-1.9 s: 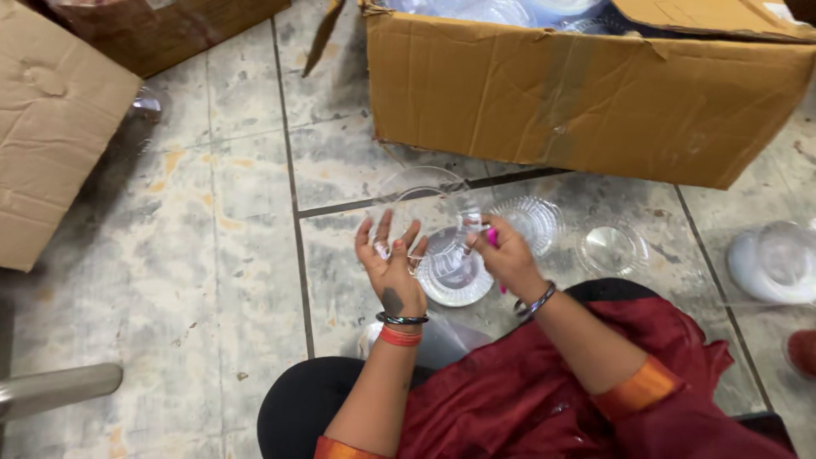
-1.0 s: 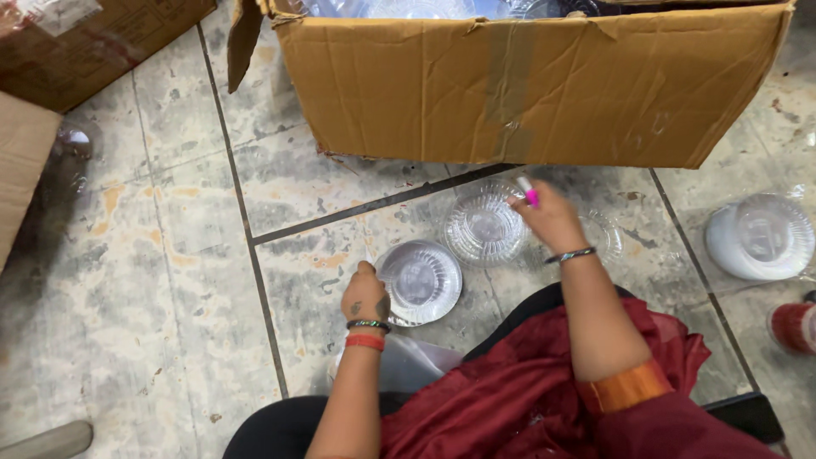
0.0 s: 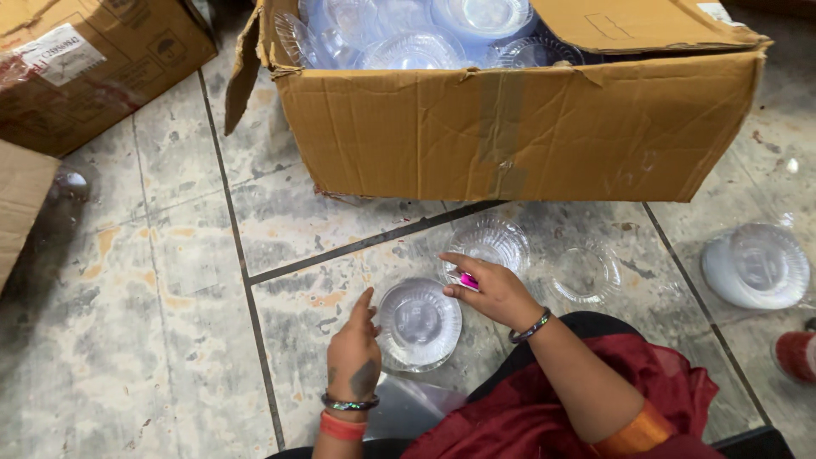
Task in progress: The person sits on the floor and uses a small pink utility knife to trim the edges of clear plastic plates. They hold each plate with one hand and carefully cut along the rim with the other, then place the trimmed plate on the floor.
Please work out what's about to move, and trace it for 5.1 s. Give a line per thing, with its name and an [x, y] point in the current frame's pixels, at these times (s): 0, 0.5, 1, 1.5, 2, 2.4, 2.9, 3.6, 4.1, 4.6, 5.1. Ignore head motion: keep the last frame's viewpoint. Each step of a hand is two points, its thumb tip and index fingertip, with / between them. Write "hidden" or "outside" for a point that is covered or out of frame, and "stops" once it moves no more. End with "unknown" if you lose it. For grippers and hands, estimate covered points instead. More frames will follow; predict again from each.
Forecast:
pink utility knife: [465, 279] [460, 272] [453, 313] [461, 289] [452, 307] [447, 314] [450, 319] [430, 316] [425, 302] [421, 307] [434, 297]
clear plastic plate: [418, 316] [404, 318] [375, 308] [374, 329] [381, 344] [375, 346] [374, 341] [361, 322] [364, 312] [349, 304] [368, 317]
left hand: [373, 326]/[370, 291] [360, 319]/[343, 280] [336, 333]/[300, 309] [324, 341]/[301, 312] [320, 344]/[302, 310] [320, 343]/[305, 311] [315, 343]/[299, 314] [326, 345]/[294, 337] [344, 334]/[309, 321] [344, 338]/[302, 335] [327, 318]/[300, 299]
right hand: [446, 291]/[444, 257] [427, 270]/[411, 248] [426, 306]/[434, 253] [484, 269]/[452, 258] [458, 387]/[444, 313] [462, 404]/[436, 310] [456, 392]/[446, 318] [420, 335]/[428, 310] [410, 364]/[423, 294] [406, 314]/[402, 301] [418, 304]/[406, 270]

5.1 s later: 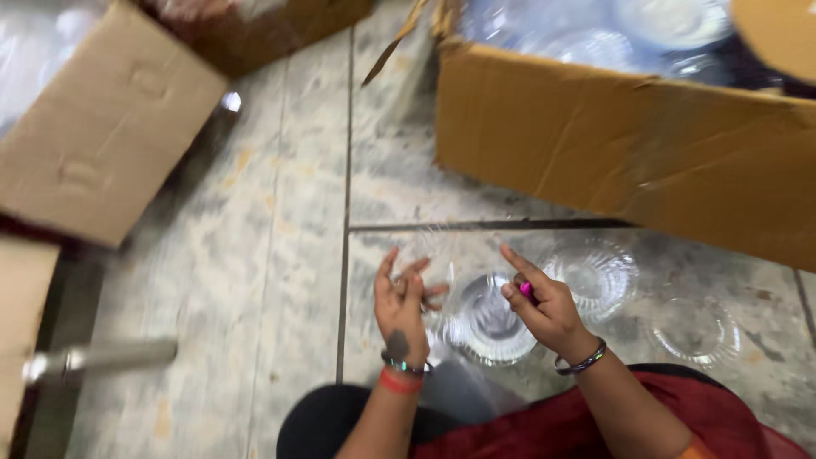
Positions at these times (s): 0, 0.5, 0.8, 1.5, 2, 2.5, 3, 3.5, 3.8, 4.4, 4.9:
pink utility knife: [524, 289] [525, 289] [521, 298] [629, 245] [600, 271] [589, 329] [583, 323] [558, 376] [558, 376] [552, 365] [550, 357]
clear plastic plate: [456, 287] [455, 298] [456, 298] [565, 252] [591, 284] stops
clear plastic plate: [492, 319] [492, 319] [492, 319] [492, 319] [492, 319] [508, 343] [492, 362] [479, 412] [477, 407] [473, 389] [469, 369]
left hand: [415, 276]/[392, 251] [419, 282]/[401, 251] [417, 285]/[399, 258] [485, 286]/[465, 257] [447, 279]/[447, 268] [478, 322]/[471, 285] [447, 333]/[437, 285] [455, 360]/[465, 320] [455, 358]/[464, 317] [448, 341]/[452, 300] [438, 330]/[437, 290]
right hand: [505, 291]/[503, 255] [501, 353]/[516, 275] [497, 357]/[516, 295] [613, 243]/[614, 246] [572, 267]/[597, 246] [554, 318]/[551, 282] [591, 328]/[563, 321] outside/[540, 370] outside/[533, 366] [554, 440]/[541, 355] [545, 424]/[549, 353]

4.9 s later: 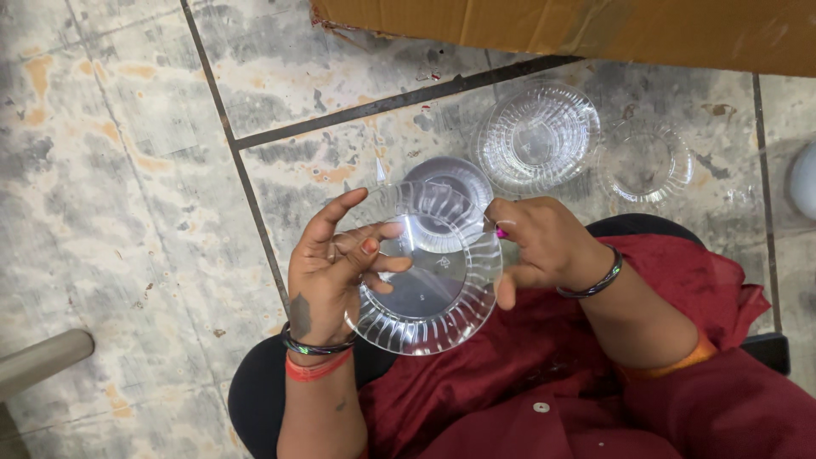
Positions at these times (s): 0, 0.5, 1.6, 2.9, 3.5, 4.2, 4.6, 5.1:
pink utility knife: [501, 233] [499, 221] [480, 213] [498, 264] [468, 268] [622, 82] [533, 108] [524, 127]
clear plastic plate: [418, 268] [414, 245] [399, 213] [421, 311] [372, 210] [537, 110] [537, 133] [537, 133]
left hand: [371, 241]/[360, 193] [365, 228]/[344, 184] [359, 224]/[318, 210] [371, 266]/[374, 231] [302, 218]/[275, 187] [424, 179]/[380, 167] [400, 149]/[396, 144] unknown
right hand: [503, 305]/[500, 228] [494, 300]/[495, 215] [461, 232]/[479, 209] [517, 366]/[482, 262] [466, 310]/[466, 264] [584, 83]/[609, 85] [493, 136]/[506, 107] [414, 165]/[421, 136]

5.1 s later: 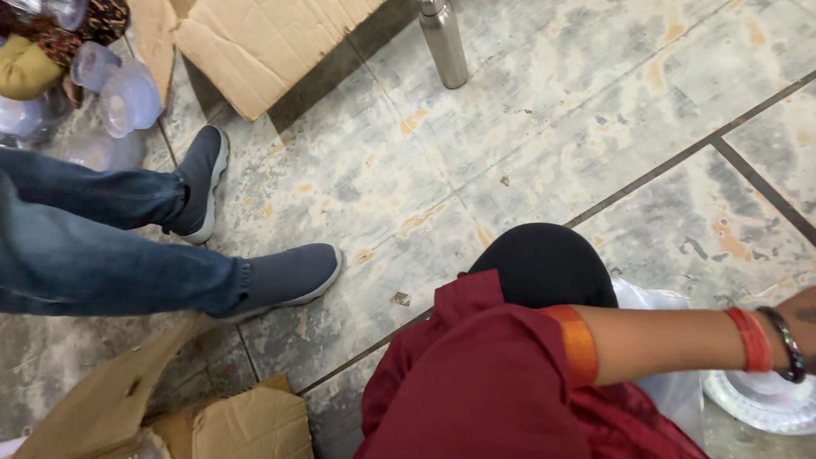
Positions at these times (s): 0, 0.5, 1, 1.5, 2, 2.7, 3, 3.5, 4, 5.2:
clear plastic plate: [765, 398] [772, 391] outside outside [774, 333] [764, 339] [776, 341] [767, 352] [783, 334] outside
right hand: [755, 322]/[790, 320] [770, 320]/[807, 318] [796, 335]/outside outside outside outside outside outside [768, 444]/outside outside

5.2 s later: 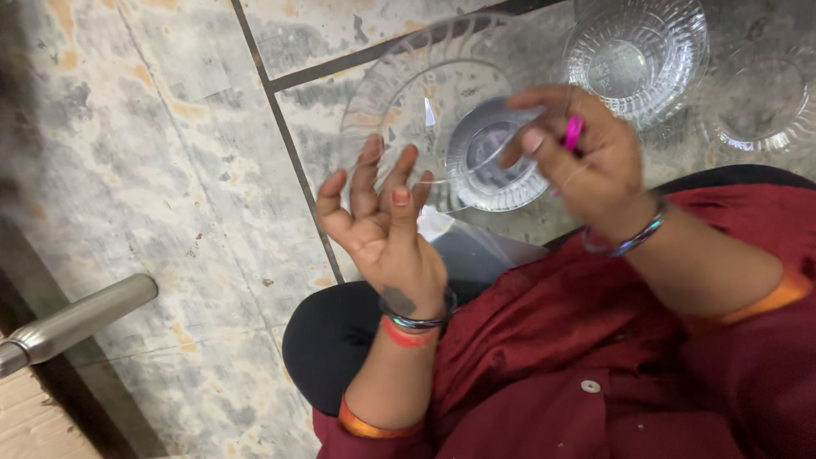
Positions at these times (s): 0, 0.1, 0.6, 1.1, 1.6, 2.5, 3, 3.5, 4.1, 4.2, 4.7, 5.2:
pink utility knife: [573, 134] [577, 127] [554, 146] [549, 161] [536, 171] outside [573, 50] [617, 98] [609, 151] [619, 146] [626, 121] [638, 120]
clear plastic plate: [440, 112] [470, 130] [439, 194] [448, 199] [428, 186] [628, 46] [633, 50] stops
clear plastic plate: [500, 153] [500, 153] [500, 153] [500, 153] [500, 153] [500, 153] [494, 149] [506, 168] [410, 135] [399, 137] [464, 157] [507, 206]
left hand: [397, 185]/[334, 166] [402, 184]/[342, 150] [377, 196]/[326, 149] [386, 193]/[343, 144] [369, 190]/[321, 146] [468, 128]/[437, 112] [433, 117]/[431, 118] [456, 164]/[436, 119] [364, 175]/[308, 150] [361, 177]/[305, 151] [411, 178]/[343, 138] [442, 179]/[444, 140]
right hand: [530, 143]/[518, 109] [539, 142]/[536, 129] [568, 252]/[534, 140] [550, 276]/[536, 155] [525, 246]/[539, 164] outside [547, 73]/[563, 31] [567, 109]/[551, 56] [554, 164]/[537, 113] [558, 152]/[541, 123] [563, 125]/[555, 70] [570, 125]/[562, 105]

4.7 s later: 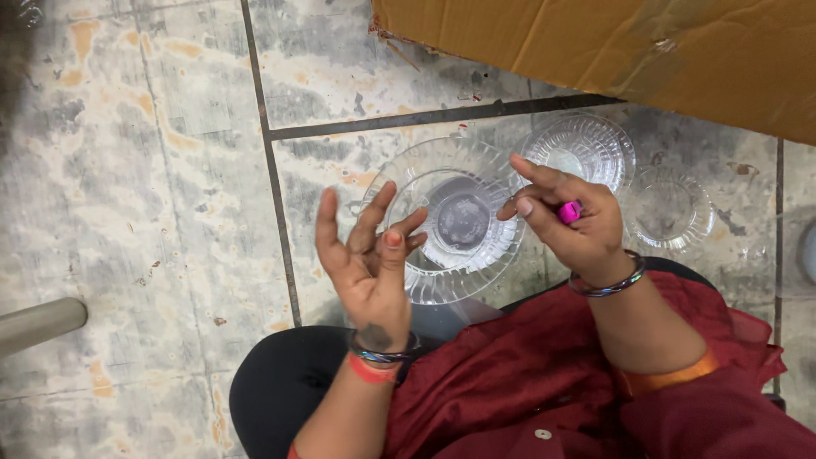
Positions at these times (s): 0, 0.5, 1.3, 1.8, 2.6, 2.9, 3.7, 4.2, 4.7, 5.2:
pink utility knife: [570, 212] [579, 213] [592, 208] [557, 192] [568, 172] [673, 111] [504, 164] [531, 157] [559, 196] [582, 200]
clear plastic plate: [444, 221] [474, 268] [446, 232] [421, 207] [484, 198] [591, 150] [581, 162] stops
clear plastic plate: [462, 222] [462, 222] [462, 222] [462, 222] [462, 222] [462, 222] [462, 217] [475, 187] [455, 209] [448, 222]
left hand: [395, 232]/[338, 190] [421, 237]/[426, 206] [404, 228]/[364, 178] [379, 217]/[329, 175] [422, 218]/[391, 171] [451, 204]/[421, 168] [402, 191]/[398, 170] [426, 196]/[418, 175] [412, 195]/[382, 152] [401, 212]/[374, 166]
right hand: [522, 208]/[518, 165] [527, 209]/[522, 192] [541, 206]/[533, 182] [574, 162]/[540, 144] [546, 172]/[541, 136] [642, 118]/[655, 95] [485, 175]/[493, 142] [509, 158]/[502, 128] [523, 194]/[527, 142] [568, 212]/[540, 155]

